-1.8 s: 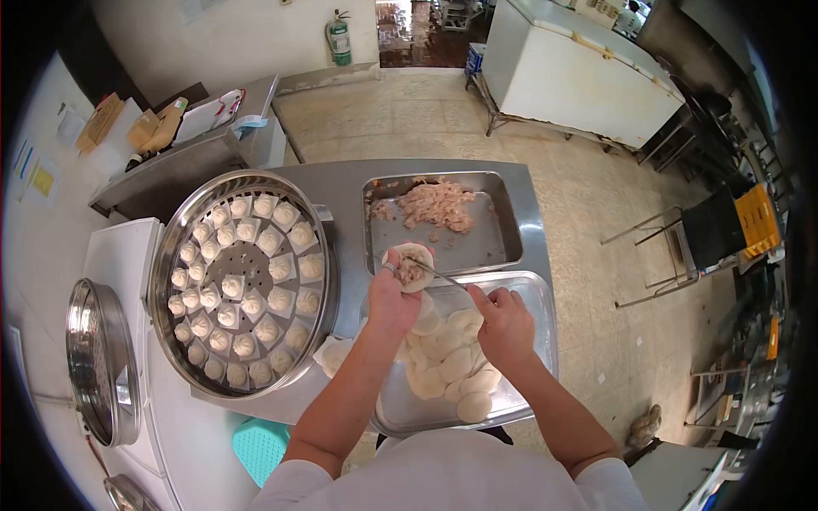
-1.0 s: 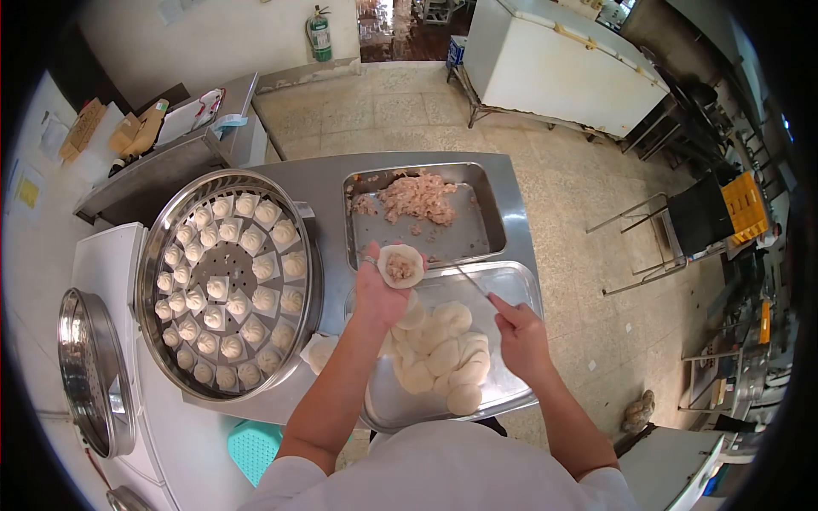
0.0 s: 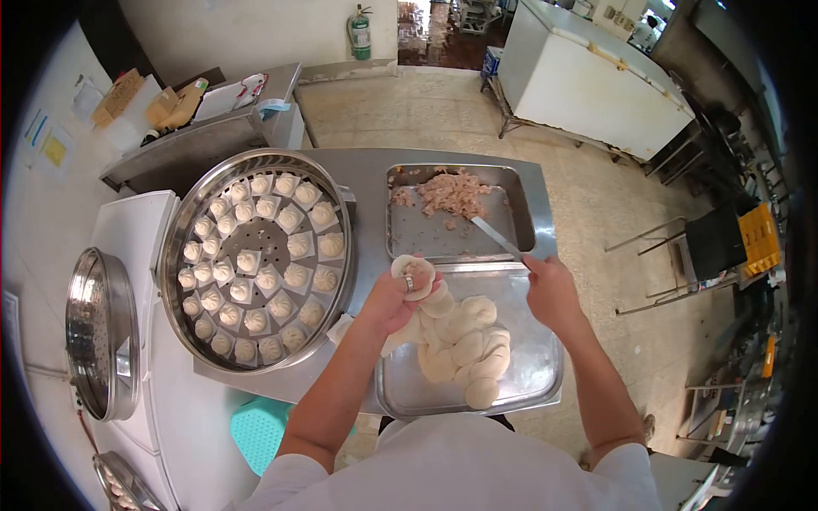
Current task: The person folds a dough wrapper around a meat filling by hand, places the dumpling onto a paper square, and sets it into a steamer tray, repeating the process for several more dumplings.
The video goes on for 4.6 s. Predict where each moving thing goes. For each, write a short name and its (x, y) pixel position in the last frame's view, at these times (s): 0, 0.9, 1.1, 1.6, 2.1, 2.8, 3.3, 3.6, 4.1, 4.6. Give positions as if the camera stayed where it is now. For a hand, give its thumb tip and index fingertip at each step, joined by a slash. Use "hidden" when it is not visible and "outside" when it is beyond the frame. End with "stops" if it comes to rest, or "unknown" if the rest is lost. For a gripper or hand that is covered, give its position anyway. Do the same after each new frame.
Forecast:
meat-filled dough dumpling: (413, 276) (421, 325) (447, 351) (514, 413) (523, 439) (414, 458) (415, 453) (433, 448) (447, 450) (452, 445)
left hand: (425, 273)/(422, 259) (414, 316)/(428, 305) (445, 343)/(457, 331) (519, 405)/(526, 397) (529, 435)/(532, 414) (424, 470)/(428, 445) (429, 461)/(429, 443) (445, 454)/(444, 438) (456, 452)/(456, 437) (453, 444)/(459, 431)
right hand: (534, 278)/(524, 264) (502, 372)/(501, 366) (516, 390)/(514, 382) (562, 416)/(560, 410) (561, 433)/(559, 427) (434, 464)/(427, 467) (441, 466)/(435, 467) (453, 458)/(447, 459) (473, 454)/(467, 451) (474, 445)/(472, 440)

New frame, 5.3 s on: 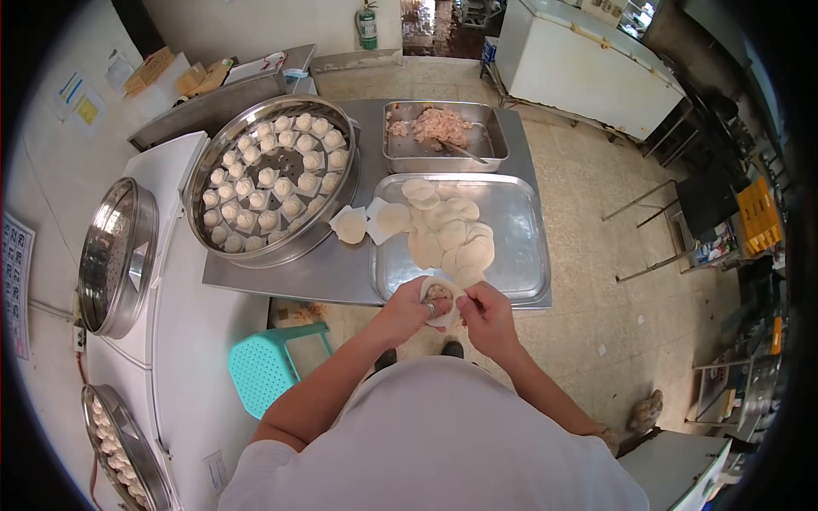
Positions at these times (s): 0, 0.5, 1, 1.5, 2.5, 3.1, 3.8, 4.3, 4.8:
meat-filled dough dumpling: (440, 300) (439, 302) (442, 306) (443, 298) (441, 306) (439, 295) (435, 283) (434, 286) (430, 288)
left hand: (450, 299)/(453, 292) (449, 309)/(452, 303) (451, 316)/(452, 308) (449, 291)/(455, 292) (446, 310)/(448, 307) (441, 286)/(445, 284) (422, 259)/(443, 269) (413, 255)/(437, 275) (414, 254)/(436, 276)
right hand: (461, 299)/(461, 303) (461, 300)/(461, 300) (460, 305)/(461, 304) (461, 297)/(463, 299) (459, 306)/(460, 304) (459, 300)/(460, 296) (444, 291)/(445, 290) (445, 292)/(445, 288) (441, 287)/(441, 280)

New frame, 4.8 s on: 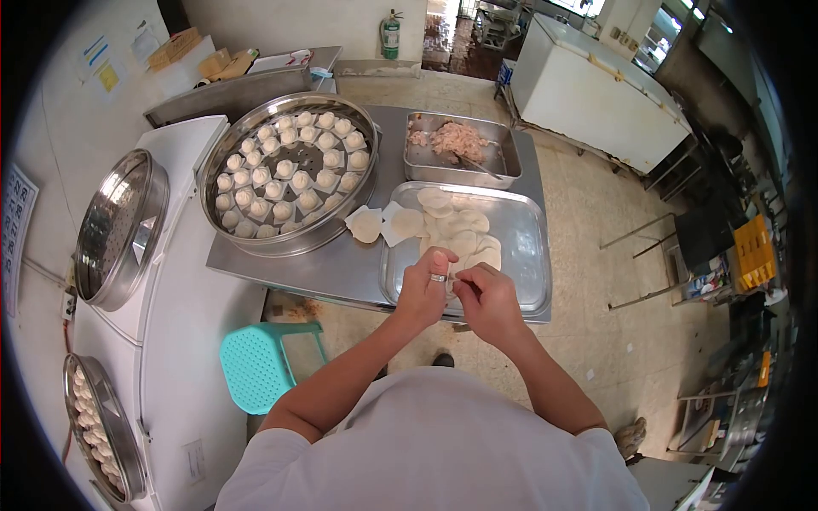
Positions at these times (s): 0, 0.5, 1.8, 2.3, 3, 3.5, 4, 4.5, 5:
meat-filled dough dumpling: (450, 286) (448, 274) (430, 273) (430, 272) (434, 290) (444, 301) (441, 300) (441, 300) (452, 307)
left hand: (440, 252)/(454, 276) (440, 236)/(456, 267) (415, 204)/(441, 260) (401, 217)/(440, 260) (412, 215)/(450, 276) (422, 240)/(452, 284) (418, 243)/(457, 288) (411, 239)/(456, 285) (425, 246)/(468, 295)
right hand: (460, 286)/(461, 279) (458, 273)/(456, 270) (454, 274)/(449, 268) (447, 272)/(448, 268) (464, 285)/(443, 280) (467, 289)/(451, 286) (457, 291)/(451, 287) (462, 293)/(456, 284) (467, 307)/(465, 297)

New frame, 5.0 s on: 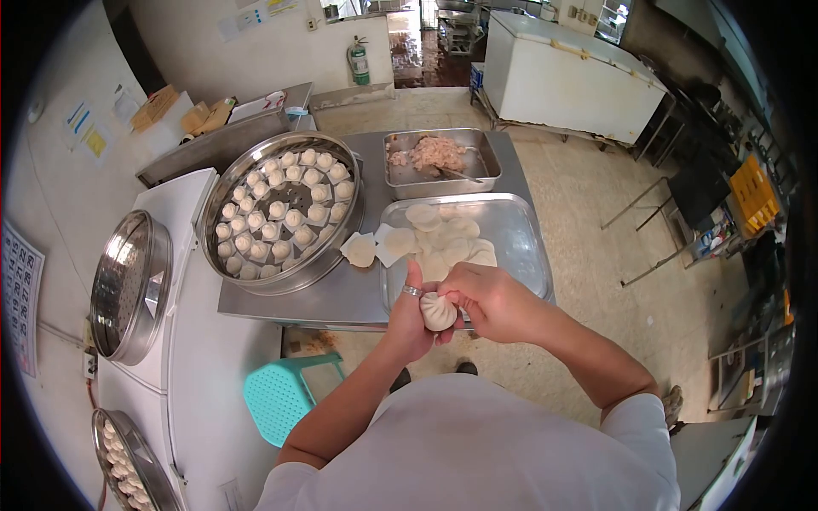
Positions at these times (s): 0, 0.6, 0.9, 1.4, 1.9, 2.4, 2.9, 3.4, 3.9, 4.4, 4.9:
meat-filled dough dumpling: (438, 310) (437, 310) (439, 312) (436, 303) (422, 303) (400, 307) (365, 320) (400, 303) (446, 274) (444, 221) (433, 222)
left hand: (404, 259)/(455, 297) (399, 264)/(443, 296) (400, 262)/(445, 296) (394, 262)/(443, 281) (383, 262)/(429, 282) (366, 262)/(409, 290) (339, 273)/(381, 303) (368, 251)/(413, 280) (409, 245)/(452, 253) (413, 216)/(455, 234) (421, 230)/(436, 247)
right hand: (452, 308)/(448, 299) (452, 304)/(439, 298) (454, 307)/(441, 299) (442, 316)/(436, 285) (436, 306)/(436, 299) (411, 307)/(411, 301) (385, 326)/(363, 315) (409, 310)/(391, 270) (452, 278)/(439, 253) (443, 223)/(435, 213) (437, 213)/(426, 216)

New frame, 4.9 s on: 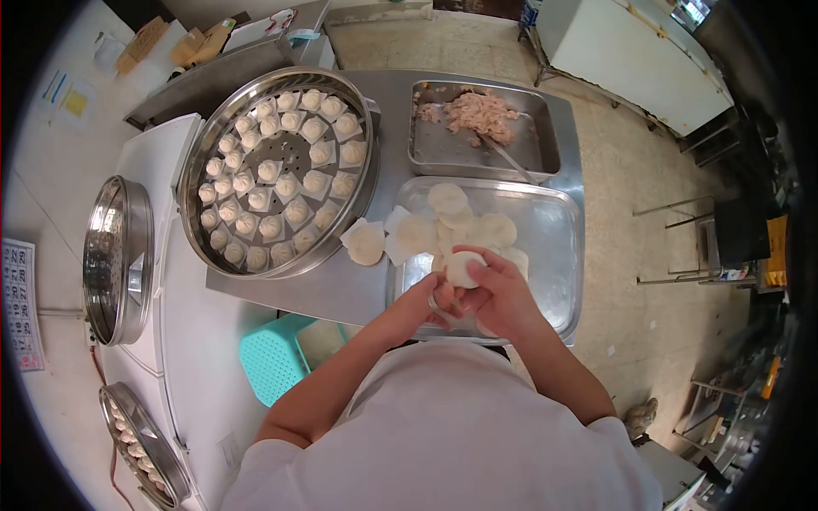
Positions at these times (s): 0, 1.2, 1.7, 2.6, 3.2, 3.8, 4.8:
meat-filled dough dumpling: (465, 268) (517, 293) (516, 279) (502, 166) (429, 138) (430, 291) (415, 313)
white paper square: hidden hidden hidden (416, 259) (421, 293) (424, 307) (420, 324)
left hand: (446, 280)/(462, 280) (396, 212)/(391, 203) (392, 205)/(391, 201) (416, 257)/(414, 243) (405, 293)/(401, 277) (403, 308)/(411, 296) (403, 334)/(407, 313)
right hand: (474, 260)/(456, 250) (519, 289)/(510, 277) (515, 282)/(510, 266) (494, 173)/(497, 155) (436, 143)/(431, 138) (431, 303)/(424, 282) (426, 323)/(416, 305)

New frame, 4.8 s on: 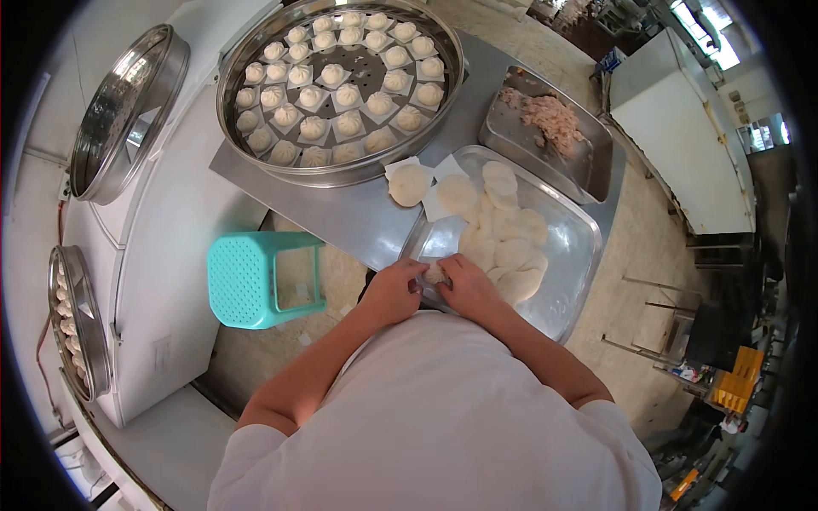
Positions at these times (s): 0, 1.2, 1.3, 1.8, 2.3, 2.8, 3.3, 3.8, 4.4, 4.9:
meat-filled dough dumpling: (435, 272) (377, 72) (386, 74) (462, 225) (429, 257) (436, 272) (429, 272) (428, 268) (442, 256) (443, 237)
white paper square: (429, 286) (431, 256) (431, 256) (431, 256) (417, 267) (421, 271) (417, 272) (417, 272) (427, 260) (431, 236)
left hand: (415, 289)/(427, 269) (291, 100)/(314, 101) (318, 120)/(338, 127) (422, 239)/(430, 226) (413, 247)/(423, 232) (416, 250)/(425, 234) (413, 248)/(415, 236) (409, 245)/(409, 235) (408, 250)/(404, 237) (412, 212)/(420, 221)
right hand: (441, 287)/(439, 264) (372, 76)/(377, 60) (384, 71)/(389, 57) (457, 232)/(462, 215) (431, 267)/(430, 245) (443, 285)/(437, 269) (436, 285)/(432, 263) (427, 282)/(431, 258) (436, 266)/(442, 245) (439, 249)/(446, 227)

